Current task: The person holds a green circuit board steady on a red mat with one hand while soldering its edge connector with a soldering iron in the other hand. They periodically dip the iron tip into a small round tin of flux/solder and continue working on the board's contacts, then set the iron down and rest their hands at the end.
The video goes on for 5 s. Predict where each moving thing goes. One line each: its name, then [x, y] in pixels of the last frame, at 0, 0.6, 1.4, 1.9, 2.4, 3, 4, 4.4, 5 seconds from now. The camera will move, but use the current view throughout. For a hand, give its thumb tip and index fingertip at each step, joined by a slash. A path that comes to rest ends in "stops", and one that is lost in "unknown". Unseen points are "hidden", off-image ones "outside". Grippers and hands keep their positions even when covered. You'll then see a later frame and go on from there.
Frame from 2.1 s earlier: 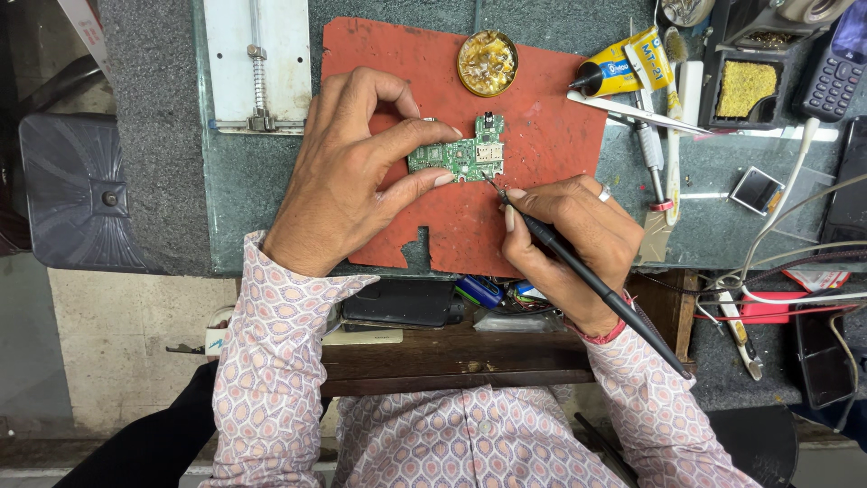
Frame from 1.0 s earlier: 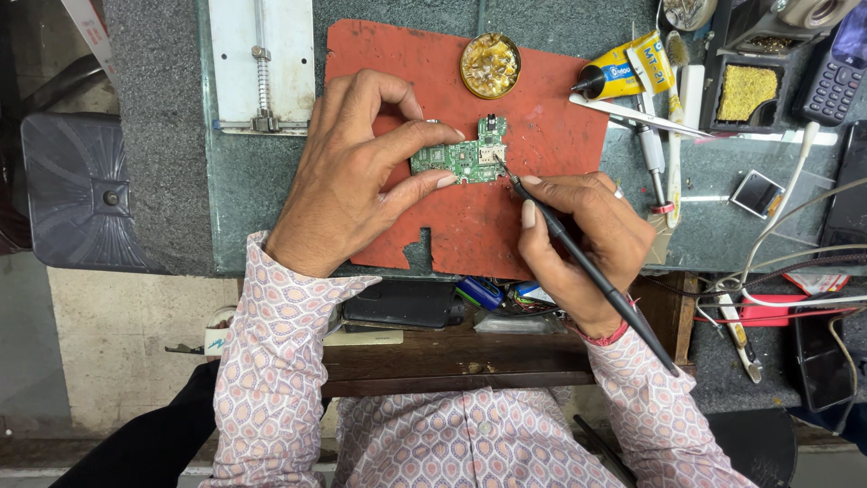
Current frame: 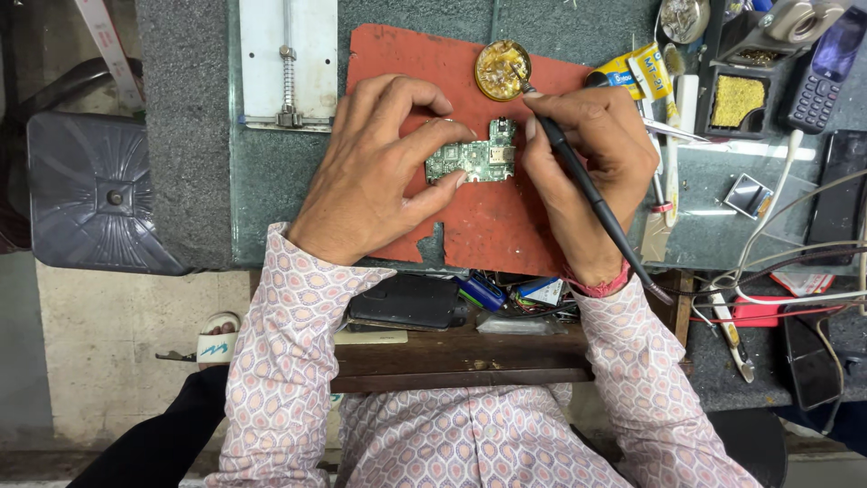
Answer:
black soldering iron: [574, 168] [578, 173] [587, 233] [580, 244] [573, 241] [574, 247] [570, 251] [597, 188] [584, 177]
left hand: [456, 181]/[458, 142] [456, 183]/[458, 142] [568, 433]/[563, 410] unknown
right hand: [534, 124]/[539, 113] [538, 123]/[539, 110] [552, 193]/[556, 178] [539, 202]/[545, 191] [533, 206]/[542, 190] [533, 206]/[540, 190] [531, 208]/[536, 194] [560, 150]/[564, 133] [547, 129]/[551, 113]

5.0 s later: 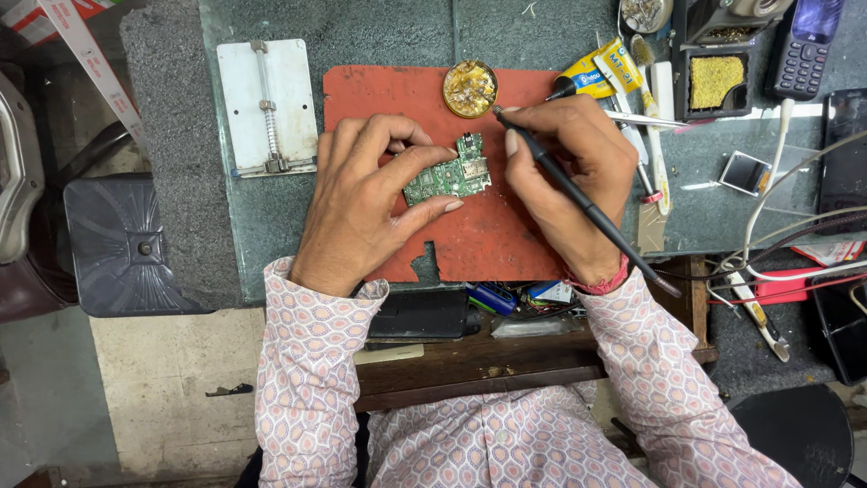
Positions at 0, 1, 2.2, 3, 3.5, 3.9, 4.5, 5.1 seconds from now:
black soldering iron: [561, 178] [606, 204] [629, 202] [626, 203] [624, 207] [600, 212] [572, 158] [563, 150]
silver-blue smartphone body: hidden [473, 303] [550, 267] [543, 303] [552, 278] hidden hidden hidden
left hand: [453, 212]/[446, 156] [499, 255]/[466, 248] [529, 282]/[522, 254] [558, 299]/[528, 319] [539, 306]/[527, 267] [513, 289]/[511, 269] [519, 266]/[505, 258] [433, 161]/[385, 77]
right hand: [517, 136]/[518, 120] [576, 167]/[557, 160] [617, 170]/[583, 166] [613, 173]/[579, 171] [612, 175]/[579, 171] [559, 186]/[553, 173] [523, 128]/[517, 107] [518, 122]/[511, 106]

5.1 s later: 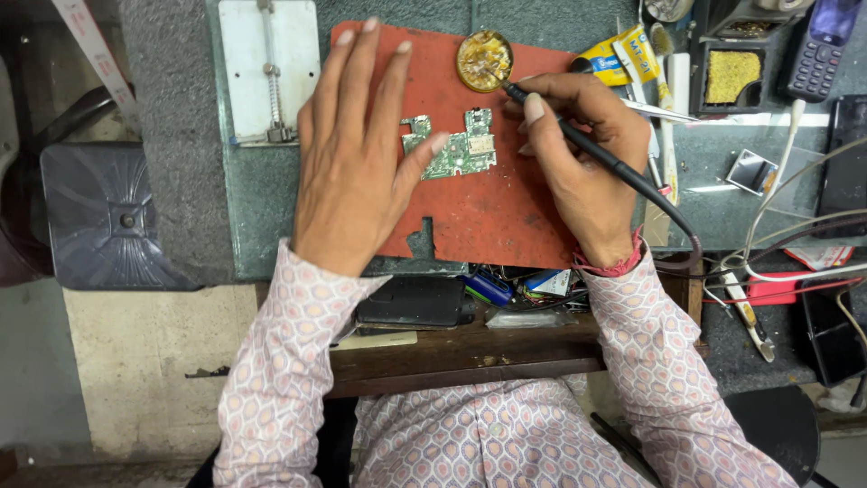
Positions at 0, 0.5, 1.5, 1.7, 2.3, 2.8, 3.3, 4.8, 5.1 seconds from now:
black soldering iron: [580, 138] [609, 156] [585, 189] [582, 191] stops
green circuit board: [450, 152] [450, 152] [462, 175] stops
left hand: [444, 142]/[401, 49] [431, 112]/[406, 41] [472, 203]/[467, 129] stops
right hand: [535, 106]/[529, 89] [570, 120]/[560, 101] [533, 167]/[538, 153] [532, 169]/[539, 157] [528, 175]/[534, 160] [525, 172]/[531, 157] stops

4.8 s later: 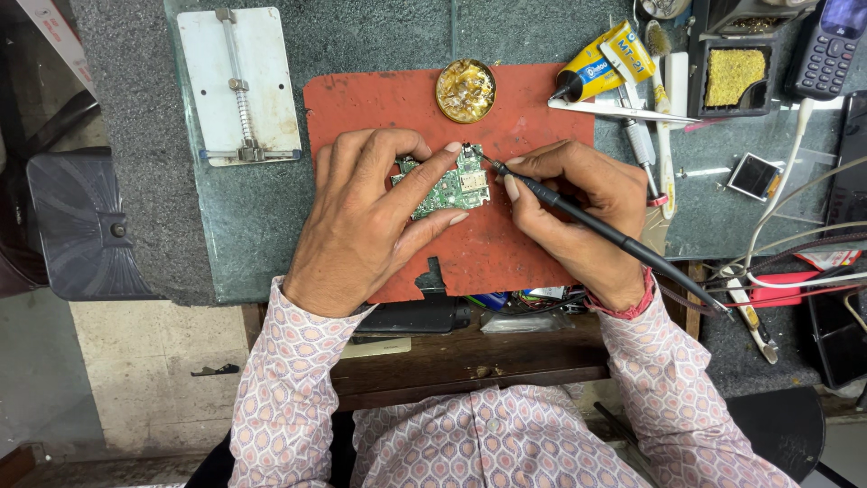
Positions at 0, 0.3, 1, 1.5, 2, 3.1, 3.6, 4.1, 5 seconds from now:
black soldering iron: [569, 209] [569, 209] [569, 209] [569, 209] [574, 209] [579, 188] [560, 188] [558, 197] [559, 197]
left hand: [459, 224]/[455, 150] [458, 225]/[454, 150] [457, 224]/[453, 151] [456, 226]/[453, 151] [477, 248]/[464, 200] outside [325, 137]/[365, 53] [328, 141]/[368, 64] [319, 140]/[354, 54]
right hand: [515, 185]/[519, 169] [514, 181]/[519, 168] [513, 181]/[517, 168] [514, 183]/[518, 169] [517, 179]/[524, 171] [541, 159]/[533, 143] [524, 163]/[517, 136] [515, 174]/[505, 150] [513, 176]/[507, 149]

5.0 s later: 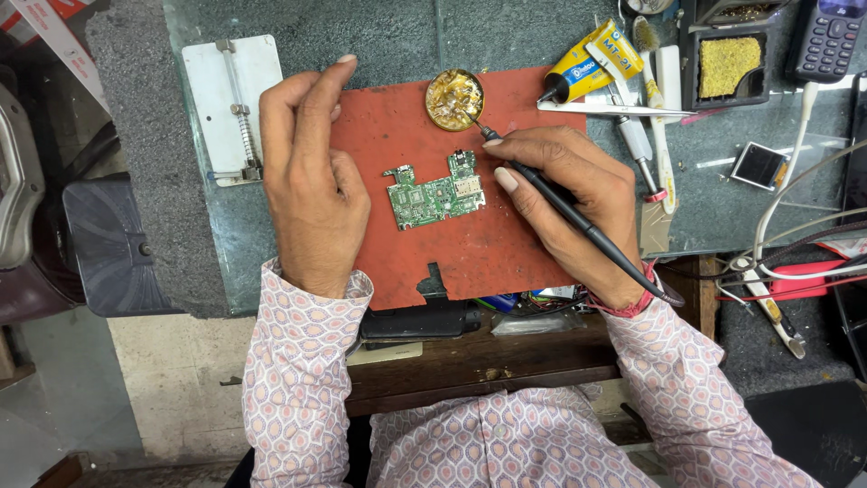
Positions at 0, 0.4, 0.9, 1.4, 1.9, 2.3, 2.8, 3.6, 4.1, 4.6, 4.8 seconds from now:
black soldering iron: [551, 195] [550, 196] [551, 195] [550, 195] [550, 195] [550, 196] [550, 194] [563, 191] [567, 184] [574, 179] [593, 166]
left hand: [319, 153]/[346, 71] [311, 146]/[313, 62] [328, 129]/[296, 50] [324, 118]/[288, 55] [316, 130]/[294, 55] [337, 118]/[339, 96] [366, 119]/[331, 90] [361, 118]/[332, 83] [365, 118]/[346, 90] [366, 119]/[350, 86] [369, 121]/[353, 81]
right hand: [505, 177]/[498, 152] [505, 176]/[499, 151] [506, 177]/[499, 151] [505, 177]/[499, 151] [506, 177]/[500, 151] [507, 177]/[501, 151] [508, 175]/[501, 150] [516, 169]/[506, 144] [531, 161]/[510, 141] [538, 160]/[517, 135] [554, 175]/[551, 125]

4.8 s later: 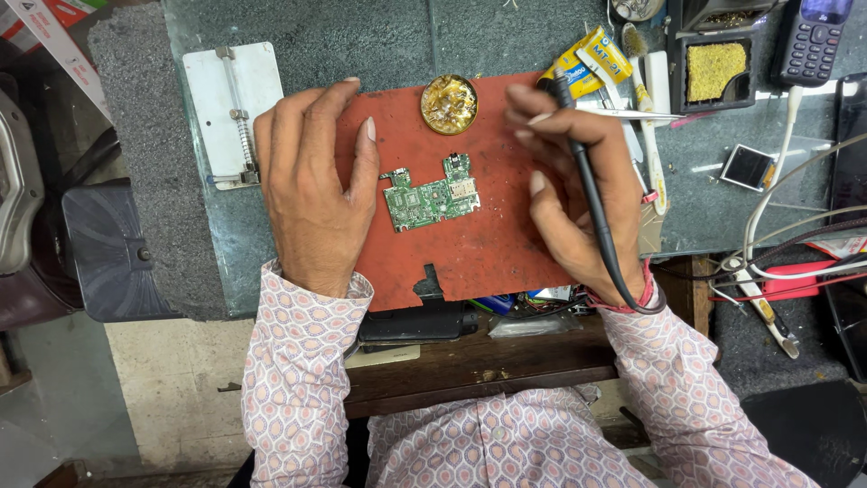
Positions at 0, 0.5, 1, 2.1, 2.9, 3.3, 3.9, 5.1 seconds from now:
black soldering iron: [585, 168] [585, 153] [585, 152] [588, 155] [581, 164] [581, 165] [581, 166] [620, 139]
left hand: [367, 127]/[350, 87] [369, 131]/[354, 85] [369, 132]/[354, 88] [369, 131]/[354, 88] [369, 131]/[355, 88] [369, 130]/[354, 86] [374, 126]/[352, 69] [375, 124]/[351, 59]
right hand: [547, 178]/[544, 129] [542, 168]/[554, 125] [538, 168]/[551, 134] [555, 159]/[561, 138] [555, 170]/[543, 163] unknown

